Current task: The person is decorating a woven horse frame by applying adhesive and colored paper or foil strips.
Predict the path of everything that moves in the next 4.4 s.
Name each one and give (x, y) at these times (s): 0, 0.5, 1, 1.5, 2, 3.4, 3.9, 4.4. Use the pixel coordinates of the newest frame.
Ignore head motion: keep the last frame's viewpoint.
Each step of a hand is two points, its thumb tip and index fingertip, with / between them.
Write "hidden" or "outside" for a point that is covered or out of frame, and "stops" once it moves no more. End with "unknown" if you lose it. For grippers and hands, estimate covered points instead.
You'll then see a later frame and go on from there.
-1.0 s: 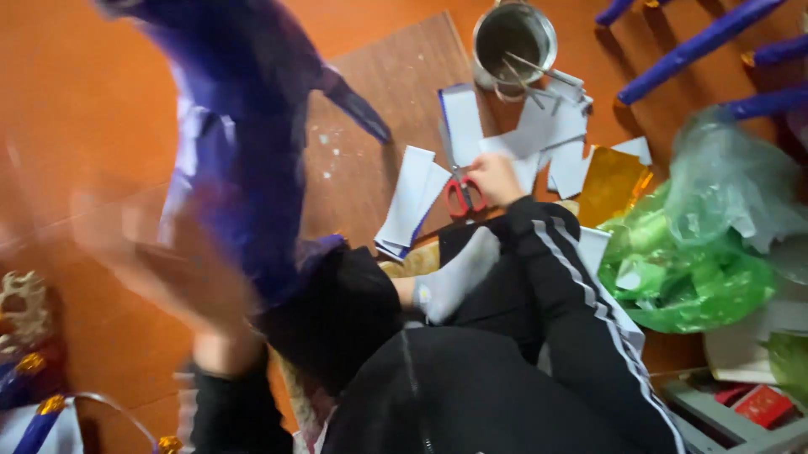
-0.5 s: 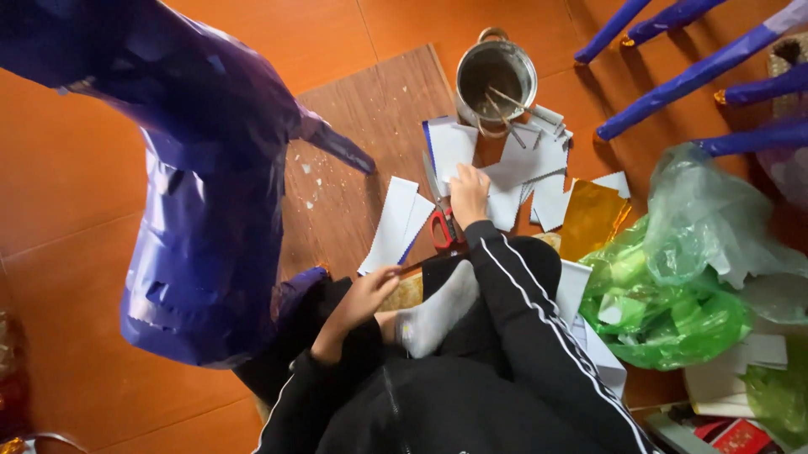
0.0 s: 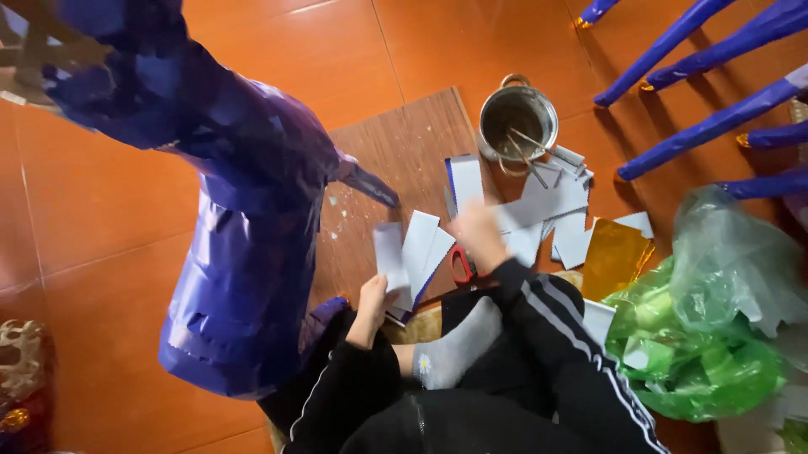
white-backed paper strip: (389, 252) (381, 260) (369, 265) (375, 261) (370, 263) (374, 258) (373, 262) (398, 270)
thin wooden glue stick: (525, 158) (495, 160) (468, 199) (345, 273) (363, 315) (365, 287) (446, 235) (518, 256)
left hand: (385, 271)/(386, 270) (374, 273)/(375, 274) (386, 285)/(372, 274) (387, 281)/(378, 269) (371, 268)/(369, 264) (378, 274)/(378, 267) (376, 273)/(377, 264) (385, 262)/(386, 248)
right hand: (463, 208)/(462, 202) (501, 196)/(504, 181) (489, 214)/(471, 216) (412, 274)/(393, 261) (438, 320)/(420, 306) (431, 293)/(408, 277) (467, 235)/(461, 221) (411, 274)/(406, 268)

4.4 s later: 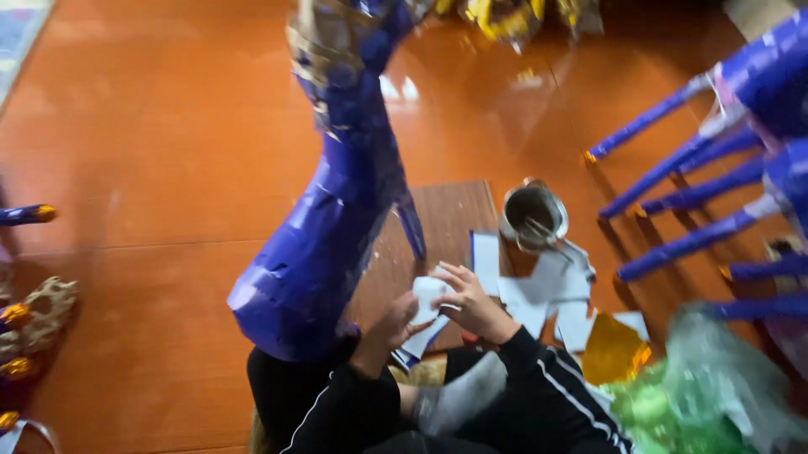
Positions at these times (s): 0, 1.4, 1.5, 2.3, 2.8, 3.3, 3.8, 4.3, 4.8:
purple paper-covered woven horse frame: (338, 208) (377, 181) (378, 183) (381, 194) (376, 192) (374, 197) (369, 193) (361, 211) (333, 224)
left hand: (416, 294)/(417, 285) (344, 77)/(354, 83) (349, 77)/(357, 82) (369, 93)/(369, 86) (356, 84)/(349, 82) (322, 94)/(358, 93) (305, 87)/(351, 77) (310, 92)/(345, 86) (428, 315)/(427, 299)
right hand: (440, 304)/(438, 295) (412, 126)/(419, 136) (419, 118)/(417, 129) (427, 116)/(397, 127) (428, 110)/(408, 88) (420, 103)/(405, 77) (423, 137)/(435, 88) (401, 146)/(414, 111) (433, 325)/(430, 316)

